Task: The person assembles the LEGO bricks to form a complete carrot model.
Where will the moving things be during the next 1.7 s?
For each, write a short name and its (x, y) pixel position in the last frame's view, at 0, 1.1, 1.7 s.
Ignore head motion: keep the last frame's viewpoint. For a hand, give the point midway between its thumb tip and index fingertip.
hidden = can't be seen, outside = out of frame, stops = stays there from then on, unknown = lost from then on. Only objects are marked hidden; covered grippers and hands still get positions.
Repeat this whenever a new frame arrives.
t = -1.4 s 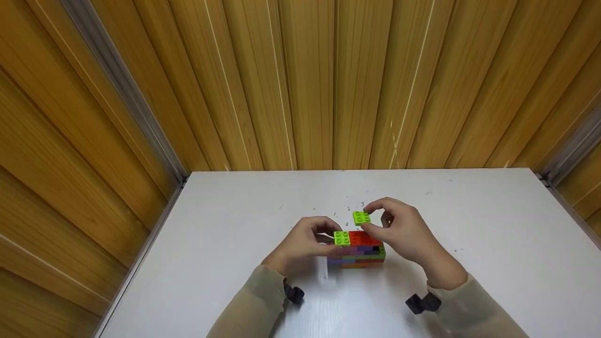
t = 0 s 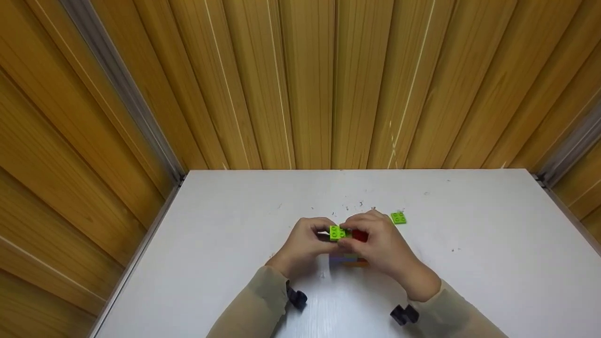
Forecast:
right hand: (344, 238) (380, 202) (405, 205)

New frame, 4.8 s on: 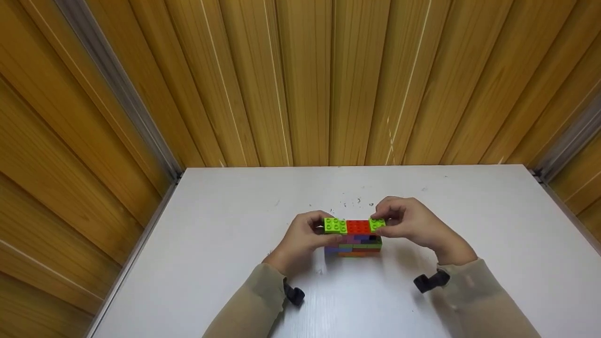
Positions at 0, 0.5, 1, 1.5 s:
left hand: (345, 235) (346, 235) (338, 241) (334, 243)
right hand: (379, 229) (379, 226) (382, 242) (379, 245)

